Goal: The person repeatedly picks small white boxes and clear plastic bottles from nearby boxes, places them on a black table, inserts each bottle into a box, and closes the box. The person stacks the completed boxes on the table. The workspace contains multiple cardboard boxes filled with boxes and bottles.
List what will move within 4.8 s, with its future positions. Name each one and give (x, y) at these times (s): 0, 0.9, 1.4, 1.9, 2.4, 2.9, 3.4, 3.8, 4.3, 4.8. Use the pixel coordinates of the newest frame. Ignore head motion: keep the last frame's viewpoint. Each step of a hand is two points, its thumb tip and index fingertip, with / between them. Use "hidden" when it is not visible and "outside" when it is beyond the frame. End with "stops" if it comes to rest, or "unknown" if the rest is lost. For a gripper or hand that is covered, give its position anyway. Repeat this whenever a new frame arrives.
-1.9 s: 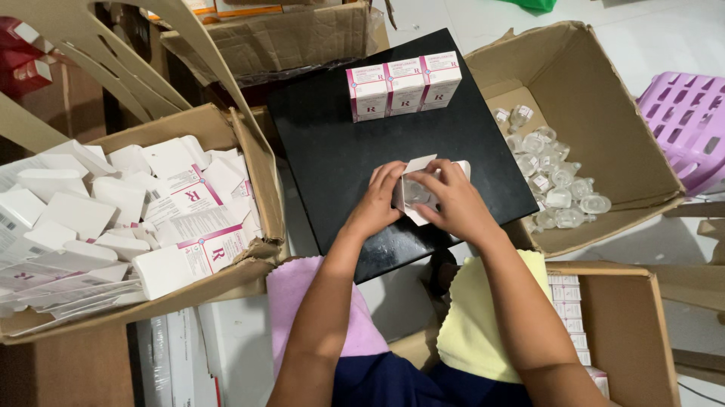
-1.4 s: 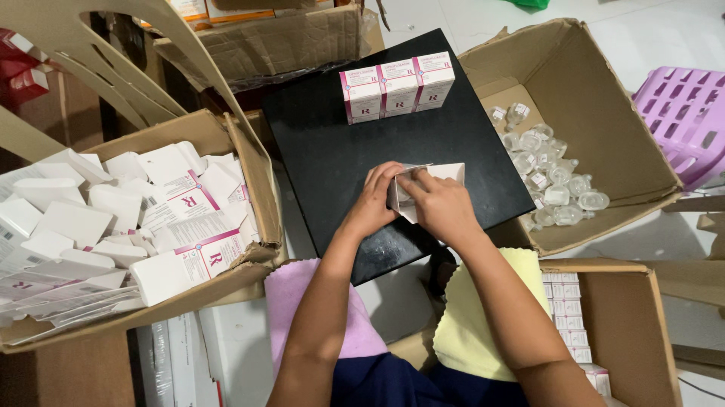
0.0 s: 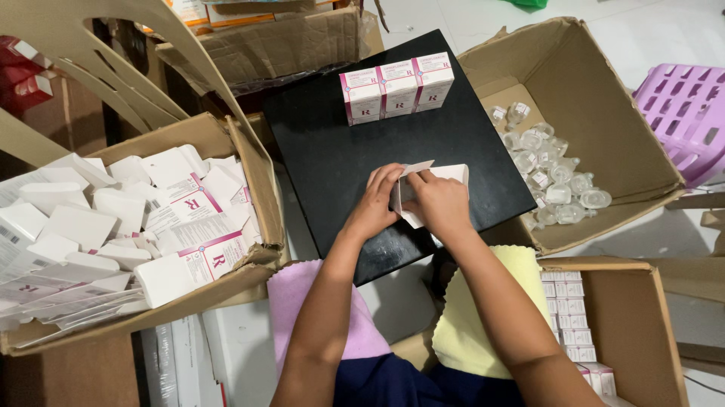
white and pink carton: (415, 196) (408, 186) (408, 181) (402, 177) (390, 178) (328, 143) (317, 117) (323, 104) (316, 97) (326, 101)
white and pink carton: (361, 96) (361, 96) (361, 96) (361, 96) (361, 96) (361, 96) (361, 96) (359, 91) stops
white and pink carton: (398, 89) (398, 89) (398, 89) (398, 89) (398, 89) (398, 89) (398, 89) (393, 77) (386, 68) (390, 71)
white and pink carton: (433, 81) (433, 81) (433, 81) (433, 81) (433, 81) (433, 81) (430, 78) (429, 64) (423, 56) (422, 61)
left hand: (400, 209)/(404, 170) (400, 203)/(392, 163) (395, 201)/(390, 161) (403, 188)/(390, 167) (399, 196)/(374, 166) (344, 169)/(309, 152) (338, 162)/(299, 142) (340, 122)/(325, 91) (334, 121)/(317, 82) (256, 166)/(232, 150)
right hand: (405, 205)/(412, 183) (396, 223)/(398, 205) (398, 211)/(397, 207) (427, 160)/(428, 152) (387, 200)/(387, 189) (350, 157)/(340, 145) (399, 106)/(429, 69) (393, 100)/(414, 65) (390, 97)/(410, 54) (367, 167)/(362, 140)

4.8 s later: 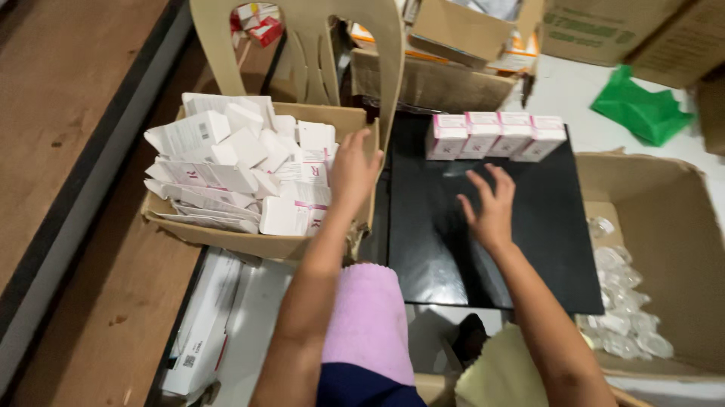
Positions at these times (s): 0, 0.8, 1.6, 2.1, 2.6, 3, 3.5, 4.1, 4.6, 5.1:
white and pink carton: (294, 217) (413, 179) (502, 244) (497, 228) (491, 231) (488, 240) (488, 212) stops
left hand: (379, 155)/(368, 134) (406, 183)/(396, 134) (482, 256)/(499, 210) (486, 245)/(485, 207) (485, 242)/(472, 192) (472, 228)/(472, 191) (487, 237)/(469, 190) (518, 274)/(525, 250) (624, 316)/(641, 310) (619, 313)/(631, 303)
right hand: (462, 197)/(472, 173) (470, 240)/(478, 217) (524, 220)/(496, 211) (541, 214)/(548, 196) (517, 230)/(517, 220) (505, 230)/(514, 215) (514, 218)/(507, 214) (713, 287)/(718, 281) (553, 311)/(560, 304) (561, 302)/(563, 295)

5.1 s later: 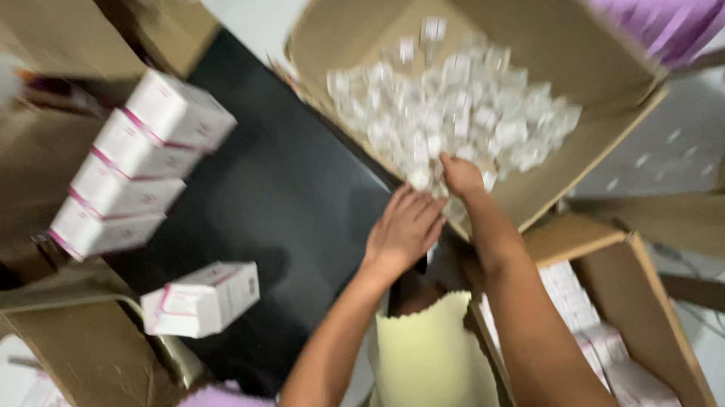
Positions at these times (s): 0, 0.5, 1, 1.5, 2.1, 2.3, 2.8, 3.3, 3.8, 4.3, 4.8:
white and pink carton: (204, 300) (204, 300) (188, 306) (194, 305) (187, 301) (198, 300) (214, 287) (216, 281) (219, 278) (208, 277) (208, 277)
clear plastic bottle: hidden (371, 172) (289, 264) (289, 264) (289, 264) (289, 264) (289, 264) (289, 264) (289, 264) (287, 258) (294, 276)
small cardboard box of leaflets: outside outside outside outside outside outside outside (305, 192) (314, 183) stops
folded paper leaflet: hidden hidden hidden hidden hidden hidden hidden hidden (362, 178) (276, 279) (264, 282)
left hand: (441, 219)/(443, 200) (382, 260)/(375, 244) (171, 354)/(142, 355) (130, 334)/(108, 328) (140, 333)/(111, 331) (135, 328)/(109, 325) (151, 311)/(129, 309) (161, 309)/(143, 304) (170, 305)/(145, 304) (310, 277)/(256, 257) (281, 273)/(266, 255)
right hand: (444, 170)/(442, 160) (371, 181)/(379, 157) (262, 276)/(253, 236) outside outside outside (62, 139)/(54, 137) (320, 235)/(330, 225) (360, 165)/(364, 163) (293, 297)/(298, 288) (263, 343)/(256, 342)

